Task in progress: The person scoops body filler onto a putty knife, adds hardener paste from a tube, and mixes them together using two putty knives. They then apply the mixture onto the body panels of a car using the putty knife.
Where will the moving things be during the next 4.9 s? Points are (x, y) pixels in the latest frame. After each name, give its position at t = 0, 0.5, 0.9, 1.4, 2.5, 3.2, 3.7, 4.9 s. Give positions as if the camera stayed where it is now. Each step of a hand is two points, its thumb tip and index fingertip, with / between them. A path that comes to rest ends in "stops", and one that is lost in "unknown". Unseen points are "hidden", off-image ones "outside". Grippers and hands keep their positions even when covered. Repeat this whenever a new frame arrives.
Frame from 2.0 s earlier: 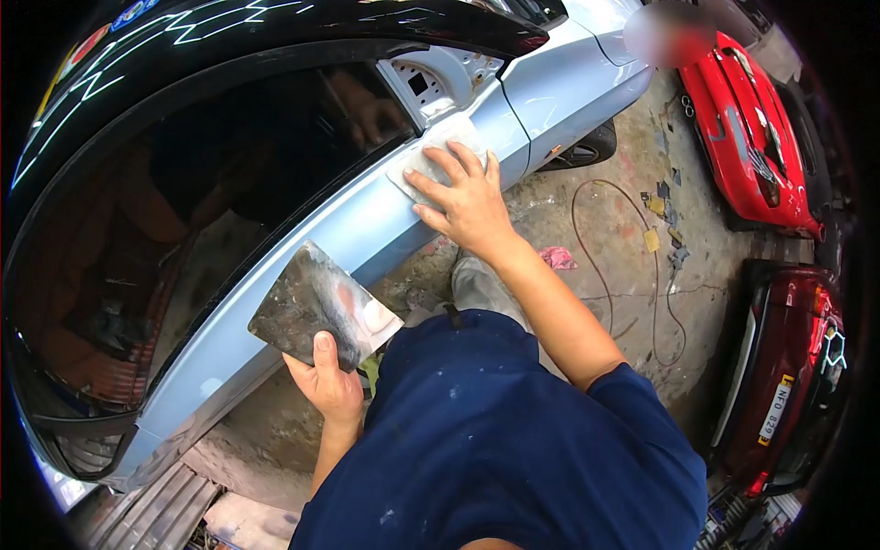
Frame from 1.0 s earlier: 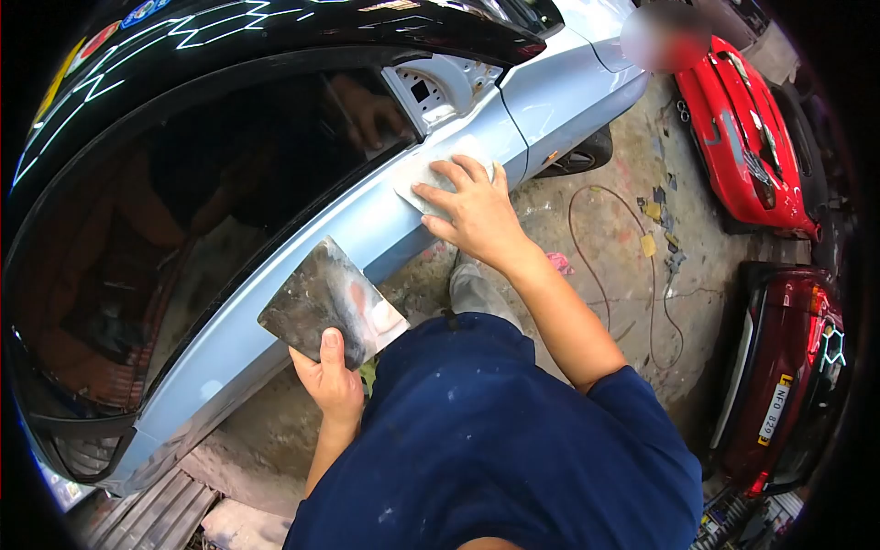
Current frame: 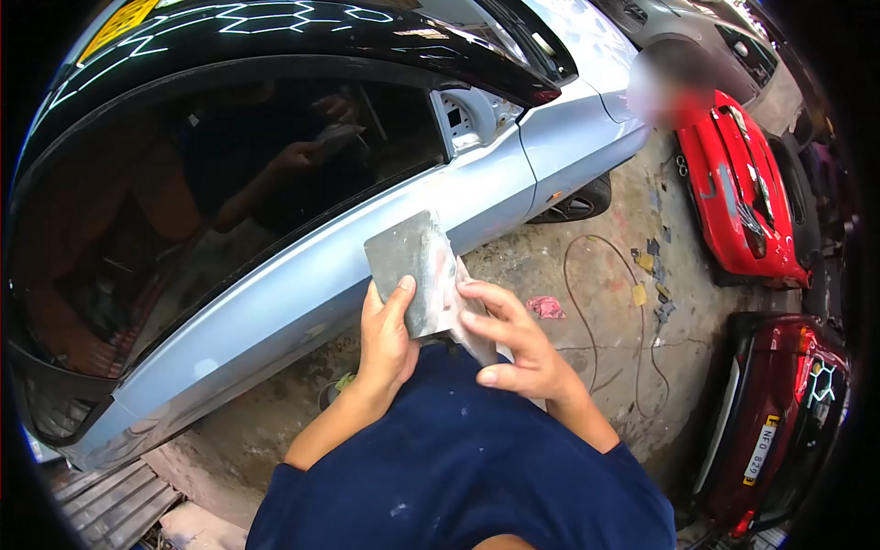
dark metal putty knife with pink filler: (413, 272) (351, 287) (353, 285) (342, 298) (352, 296) (350, 301) (362, 296) (290, 467)
shiny metal putty knife: (474, 313) (485, 258) (465, 301) (470, 194) (474, 210) (462, 185) (465, 231) (362, 434)
left hand: (409, 277)/(408, 253) (347, 306)/(331, 280) (364, 313)/(339, 276) (346, 324)/(324, 298) (351, 317)/(333, 292) (348, 321)/(331, 295) (355, 309)/(344, 287) (311, 483)/(282, 461)
right hand: (478, 381)/(460, 320) (470, 303)/(467, 263) (458, 353)/(443, 314) (451, 232)/(445, 201) (463, 241)/(453, 213) (443, 227)/(435, 197) (467, 255)/(457, 224) (391, 474)/(356, 458)

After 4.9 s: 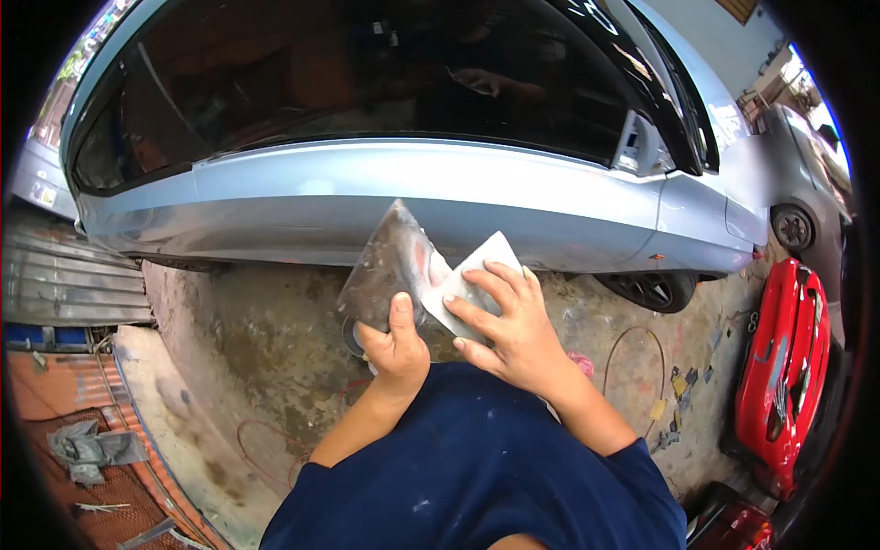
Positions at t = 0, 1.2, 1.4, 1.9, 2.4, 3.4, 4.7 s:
dark metal putty knife with pink filler: (393, 268) (220, 277) (217, 276) (215, 275) (215, 277) (255, 299) (435, 445)
shiny metal putty knife: (474, 287) (330, 204) (334, 214) (332, 213) (329, 213) (367, 360) (447, 507)
left hand: (399, 297)/(389, 259) (212, 290)/(212, 273) (210, 289)/(212, 273) (208, 288)/(209, 270) (208, 289)/(208, 270) (241, 302)/(251, 285) (427, 448)/(435, 427)
right hand: (463, 347)/(452, 306) (311, 219)/(317, 196) (314, 231)/(318, 208) (312, 231)/(317, 207) (309, 229)/(314, 207) (400, 391)/(388, 345) (440, 517)/(426, 522)

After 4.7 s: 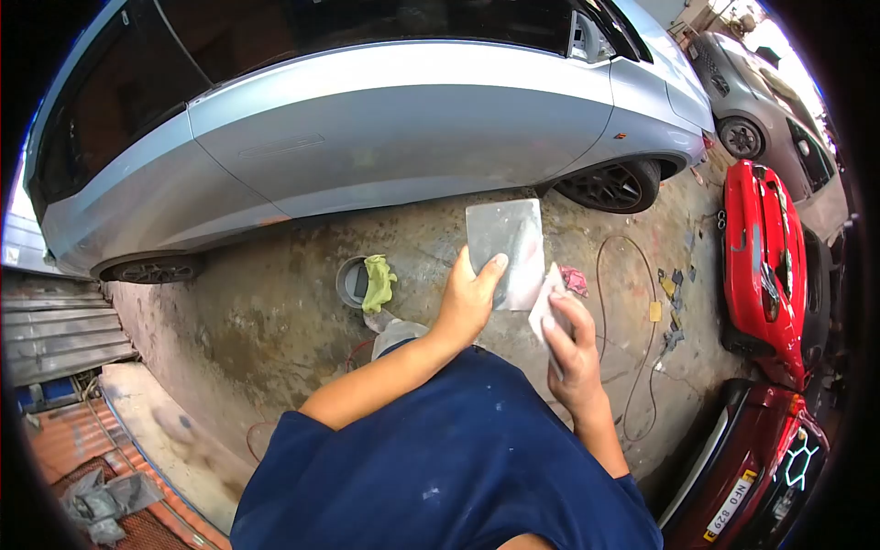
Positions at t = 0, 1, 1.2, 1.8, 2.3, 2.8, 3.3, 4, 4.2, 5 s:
dark metal putty knife with pink filler: (506, 254) (589, 268) (564, 197) (531, 248) (502, 267) (494, 257) stops
shiny metal putty knife: (549, 311) (595, 316) (588, 313) (647, 269) (578, 210) (555, 183) stops
left hand: (502, 256)/(499, 239) (582, 282)/(579, 247) (560, 211)/(551, 178) (535, 245)/(530, 246) (505, 264)/(495, 264) (495, 253)/(488, 253) stops
right hand: (538, 347)/(540, 326) (580, 350)/(572, 327) (581, 332)/(593, 300) (665, 303)/(655, 269) (574, 212)/(579, 209) (551, 179)/(559, 179) stops

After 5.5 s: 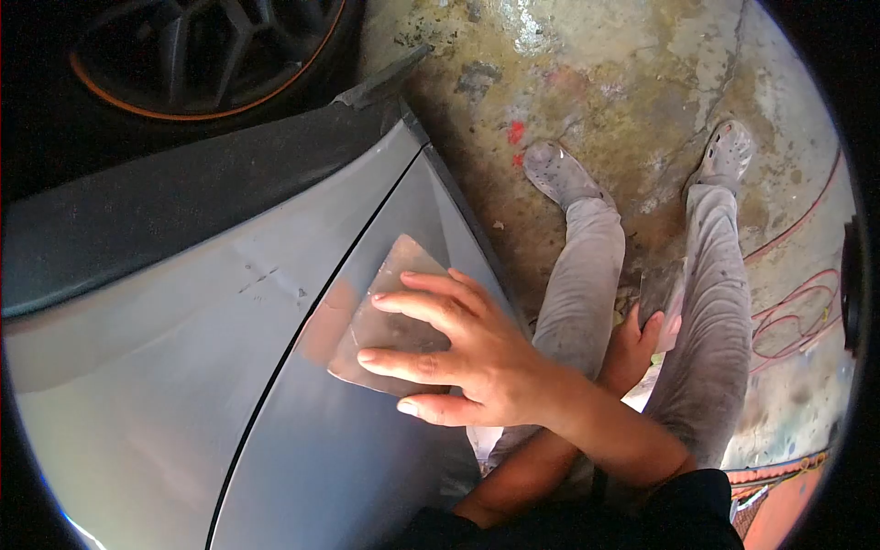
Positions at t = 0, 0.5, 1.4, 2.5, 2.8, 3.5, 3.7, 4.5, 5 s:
dark metal putty knife with pink filler: (663, 298) (663, 298) (662, 299) (663, 301) (667, 302) (676, 295) (677, 294) (676, 286) (718, 389)
shiny metal putty knife: (399, 319) (365, 308) (373, 296) (375, 324) (474, 356) (391, 395) (367, 386) (410, 273) hidden
left hand: (658, 313)/(652, 307) (657, 313)/(650, 309) (657, 312)/(649, 304) (659, 314)/(652, 306) (660, 317)/(644, 304) (672, 308)/(657, 297) (674, 308)/(662, 296) (676, 315)/(658, 291) (713, 410)/(701, 357)
right hand: (411, 406)/(369, 365) (373, 398)/(333, 346) (377, 379)/(343, 311) (386, 412)/(341, 373) (506, 438)/(456, 343) (424, 424)/(376, 396) (395, 416)/(354, 386) (458, 292)/(408, 263) unknown

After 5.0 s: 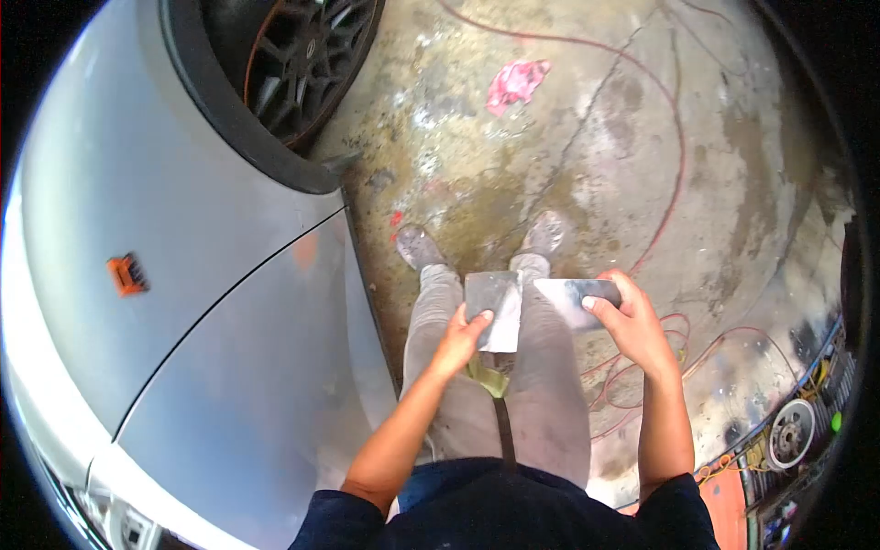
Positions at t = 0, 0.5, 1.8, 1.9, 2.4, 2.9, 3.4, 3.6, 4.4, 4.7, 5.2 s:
dark metal putty knife with pink filler: (494, 309) outside hidden hidden hidden hidden (214, 524) (427, 272) (467, 242) (469, 244) (464, 236)
shiny metal putty knife: (577, 301) (733, 535) hidden hidden hidden hidden hidden hidden (326, 202) stops
left hand: (489, 313)/(481, 299) outside/(676, 531) unknown
right hand: (585, 307)/(586, 288) (746, 537)/(763, 490) unknown

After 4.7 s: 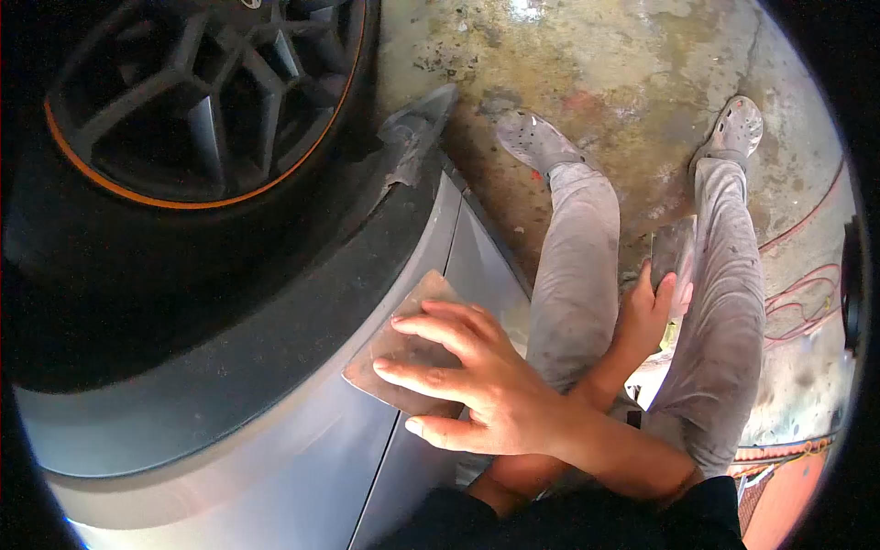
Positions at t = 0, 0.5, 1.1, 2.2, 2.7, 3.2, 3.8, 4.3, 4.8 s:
shiny metal putty knife: (414, 348) (421, 346) (419, 348) (438, 348) (440, 344) (411, 363) (429, 363) (413, 371) (401, 370)
right hand: (420, 424)/(382, 370) (434, 426)/(398, 374) (422, 427)/(387, 369) (442, 418)/(412, 366) (442, 411)/(418, 356) (406, 442)/(371, 387) (428, 439)/(396, 389) (409, 445)/(377, 397) (398, 453)/(363, 398)

